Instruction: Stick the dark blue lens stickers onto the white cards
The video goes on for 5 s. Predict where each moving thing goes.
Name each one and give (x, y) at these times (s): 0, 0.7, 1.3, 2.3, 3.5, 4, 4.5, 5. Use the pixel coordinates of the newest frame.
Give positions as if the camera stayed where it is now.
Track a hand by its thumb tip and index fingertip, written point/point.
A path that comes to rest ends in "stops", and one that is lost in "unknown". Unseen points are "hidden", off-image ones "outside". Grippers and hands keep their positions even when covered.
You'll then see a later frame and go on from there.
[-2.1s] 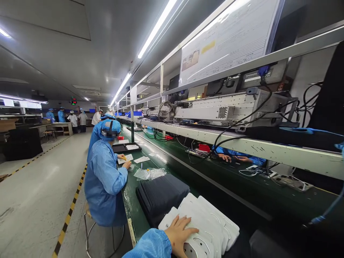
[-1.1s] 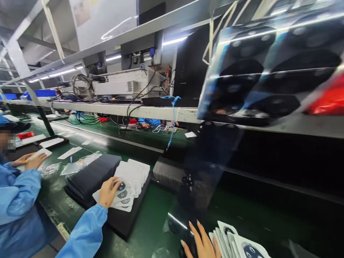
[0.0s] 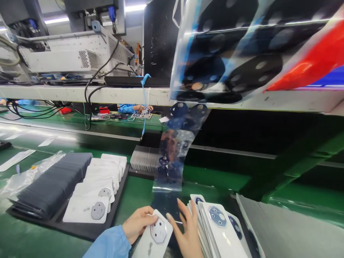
white phone-shaped card: (152, 240) (148, 231) (163, 236) (165, 243) (165, 243) (166, 239) (160, 228) (217, 223)
dark blue lens sticker: hidden (164, 226) (164, 218) (165, 221) (166, 221) (165, 223) (155, 207) (216, 211)
left hand: (158, 217)/(154, 219) (149, 201)/(148, 208) (156, 210)/(162, 205) (160, 213)/(166, 205) (164, 219)/(167, 206) (170, 232)/(166, 217) (160, 216)/(155, 208) (119, 212)/(122, 195)
right hand: (171, 216)/(175, 203) (169, 225)/(166, 225) (167, 218)/(169, 217) (167, 219)/(170, 218) (165, 220)/(170, 216) (171, 216)/(170, 218) (166, 221)/(173, 204) (201, 223)/(211, 204)

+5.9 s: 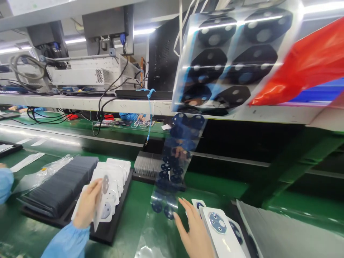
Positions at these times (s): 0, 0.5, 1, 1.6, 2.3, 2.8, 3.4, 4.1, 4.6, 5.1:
white phone-shaped card: (99, 203) (144, 214) (151, 213) (151, 226) (150, 217) (167, 228) (170, 232) (170, 233) (169, 234) (171, 236)
dark blue lens sticker: hidden hidden hidden (171, 217) (187, 212) (171, 216) stops
long clear sticker sheet: (176, 161) (182, 159) (182, 158) (179, 159) (182, 153) stops
left hand: (107, 184)/(106, 182) (155, 199)/(155, 199) (160, 203)/(163, 202) (162, 209)/(166, 205) (150, 195)/(150, 198) (165, 208)/(164, 209) (168, 212)/(170, 210) stops
right hand: (177, 214)/(179, 200) (162, 219)/(164, 201) (162, 215)/(165, 200) (166, 214)/(168, 206) (184, 207)/(187, 200) (175, 210)/(178, 212) (174, 210)/(177, 214) (173, 210)/(176, 213) (173, 210)/(177, 213) (171, 213)/(173, 213)

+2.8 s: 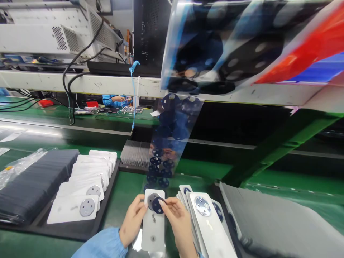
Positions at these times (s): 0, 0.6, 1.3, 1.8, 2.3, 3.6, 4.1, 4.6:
white phone-shaped card: (154, 221) (157, 223) (157, 223) (156, 224) (157, 226) (159, 231) (157, 229) (153, 214)
dark blue lens sticker: (159, 205) (158, 206) (158, 205) (158, 205) (156, 206) (158, 209) (158, 208) (152, 197)
left hand: (151, 202)/(151, 202) (154, 206)/(157, 202) (154, 206)/(156, 202) (154, 206)/(156, 201) (155, 206)/(158, 201) (161, 216)/(159, 205) (160, 214)/(160, 204) (149, 207)/(153, 197)
right hand: (162, 202)/(165, 202) (161, 202)/(164, 204) (160, 202)/(163, 203) (160, 202)/(164, 203) (157, 205)/(160, 205) (161, 200)/(157, 202) (158, 201)/(156, 202) (149, 231)/(159, 199)

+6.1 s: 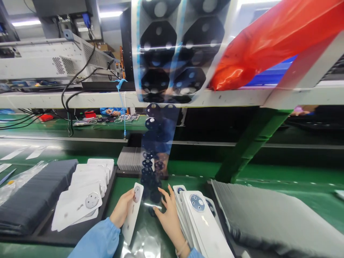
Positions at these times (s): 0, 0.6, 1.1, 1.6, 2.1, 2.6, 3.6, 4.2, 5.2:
white phone-shaped card: (133, 213) (132, 220) (131, 217) (137, 209) (147, 224) (147, 228) (145, 231) (149, 225) (150, 232)
long clear sticker sheet: (156, 154) (155, 151) (153, 149) stops
left hand: (137, 191)/(137, 196) (137, 197)/(137, 204) (136, 194)/(138, 199) (133, 196)/(137, 198) (145, 205)/(150, 200) (144, 205)/(150, 200) (145, 205)/(152, 203) (150, 212)/(150, 206) (147, 209)/(150, 206)
right hand: (158, 204)/(159, 190) (149, 213)/(151, 196) (150, 213)/(145, 210) (153, 206)/(158, 207) (151, 204)/(156, 208) (151, 205)/(155, 209) (151, 205)/(155, 210) (151, 208)/(160, 193) (148, 210)/(151, 197)

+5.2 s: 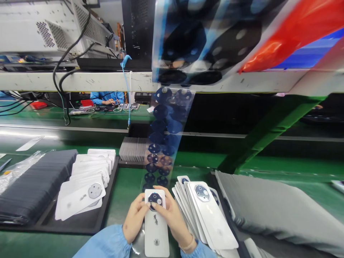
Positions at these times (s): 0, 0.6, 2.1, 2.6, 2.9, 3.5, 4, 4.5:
white phone-shaped card: (156, 223) (160, 226) (205, 209) stops
white phone-shaped card: (82, 199) (82, 199) (98, 204) (133, 207) (134, 208) (133, 211) (134, 203) (130, 199)
dark blue lens sticker: (155, 201) (158, 204) (197, 191) stops
dark blue lens sticker: hidden hidden hidden hidden (153, 194) (156, 189) (152, 201) (157, 204)
left hand: (153, 201)/(154, 197) (156, 206)/(157, 198) (106, 192)/(101, 178) (138, 188)/(145, 188) (140, 199)/(148, 191) (136, 196)/(149, 189) (139, 189)/(139, 179) (134, 185)/(125, 175)
right hand: (154, 202)/(155, 188) (161, 195)/(157, 191) unknown

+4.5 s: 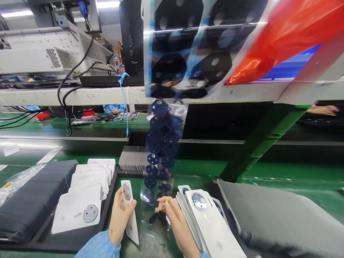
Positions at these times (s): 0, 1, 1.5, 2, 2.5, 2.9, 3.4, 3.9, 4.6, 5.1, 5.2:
white phone-shaped card: (130, 211) (149, 230) (155, 231) (155, 233) (154, 234) (154, 234) stops
left hand: (134, 196)/(125, 186) (149, 211)/(148, 201) (149, 216)/(147, 200) (150, 217)/(150, 201) (151, 217)/(151, 200) stops
right hand: (164, 204)/(160, 202) (159, 208)/(162, 207) (156, 209)/(158, 211) (155, 209)/(158, 211) (156, 209)/(158, 210) (156, 209)/(158, 211) stops

